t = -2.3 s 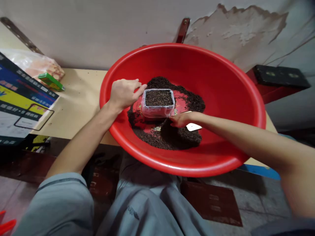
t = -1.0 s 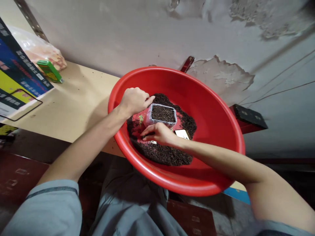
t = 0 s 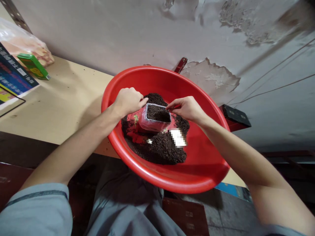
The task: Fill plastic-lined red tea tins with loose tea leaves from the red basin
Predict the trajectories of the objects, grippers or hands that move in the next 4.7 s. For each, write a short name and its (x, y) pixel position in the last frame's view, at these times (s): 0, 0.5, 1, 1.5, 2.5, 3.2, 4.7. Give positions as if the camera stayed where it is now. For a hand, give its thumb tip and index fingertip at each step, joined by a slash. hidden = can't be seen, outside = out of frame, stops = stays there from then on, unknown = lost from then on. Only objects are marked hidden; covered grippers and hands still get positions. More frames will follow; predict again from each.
right hand: (169, 109)/(164, 109) (174, 122)/(163, 120) (124, 131)/(121, 122) (122, 131)/(119, 130) (129, 142)/(123, 142) (147, 131)/(142, 128) (170, 132)/(163, 120)

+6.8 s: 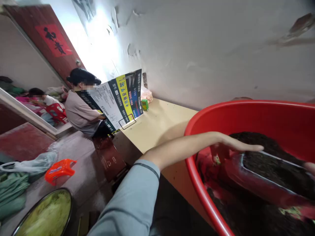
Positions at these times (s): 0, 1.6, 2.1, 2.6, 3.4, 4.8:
red tea tin: (271, 180) (263, 176) (259, 177) (249, 169) (229, 169) (245, 187)
translucent plastic liner bag: (271, 180) (279, 162) (253, 160) (250, 156) (228, 160) (255, 184)
left hand: (272, 160)/(247, 161) (270, 163)/(287, 166) (233, 165)/(266, 166) (238, 162)/(240, 159) (243, 154)/(247, 161) (229, 189)/(276, 170)

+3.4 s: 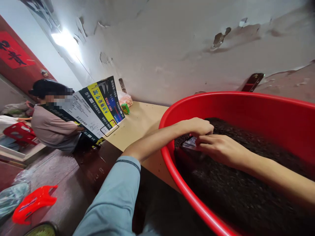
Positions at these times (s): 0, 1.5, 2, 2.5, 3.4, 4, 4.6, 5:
red tea tin: (192, 149) (201, 160) (203, 160) (203, 158) stops
translucent plastic liner bag: (191, 142) (209, 155) (211, 155) (210, 154) (211, 149) stops
shiny dark tin lid: hidden hidden hidden hidden (248, 157) (248, 148) (232, 132) (233, 125)
left hand: (201, 135)/(205, 140) (196, 166)/(220, 141) (197, 165)/(219, 142) (198, 166)/(216, 138) (201, 158)/(206, 143) (205, 159)/(207, 151) (205, 160)/(212, 154) (205, 159)/(209, 153)
right hand: (199, 145)/(197, 151) outside unknown

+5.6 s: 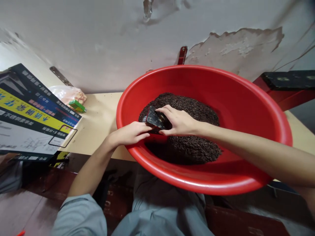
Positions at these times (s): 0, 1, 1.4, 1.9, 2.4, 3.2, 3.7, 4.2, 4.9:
translucent plastic liner bag: hidden hidden hidden (164, 126) (157, 125) (159, 124) (163, 118) (163, 117) (159, 122)
shiny dark tin lid: (156, 119) (150, 124) (151, 121) (175, 106) (184, 111) stops
left hand: (150, 135)/(157, 133) (145, 132)/(149, 114) (146, 134)/(150, 105) (165, 138)/(165, 119) (156, 126)/(160, 120) (141, 113)/(147, 115) (153, 108)/(151, 111) (148, 123)/(147, 124) (144, 124)/(145, 125)
right hand: (159, 131)/(154, 111) (150, 133)/(148, 116) (153, 129)/(151, 112) (173, 114)/(178, 103) (159, 128)/(158, 119) (174, 116)/(168, 117) (178, 135)/(172, 128) unknown

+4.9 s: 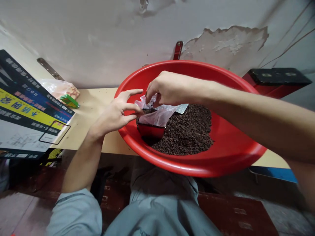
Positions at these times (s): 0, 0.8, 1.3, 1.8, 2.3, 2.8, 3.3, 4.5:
translucent plastic liner bag: (156, 113) (157, 109) (158, 112) (155, 109) (156, 108) (153, 108) (155, 105) (157, 109)
left hand: (142, 115)/(143, 117) (134, 101)/(135, 105) (148, 117)/(147, 110) (131, 104)/(134, 97) (146, 119)/(144, 104) (145, 120)/(151, 116) (145, 123)/(139, 98) (148, 122)/(137, 94)
right hand: (154, 103)/(145, 104) (185, 126)/(180, 126) (159, 100)/(151, 103) (186, 119)/(180, 113) (188, 104)/(185, 105) (155, 97)/(152, 106) (188, 135)/(183, 126) (185, 139)/(180, 128)

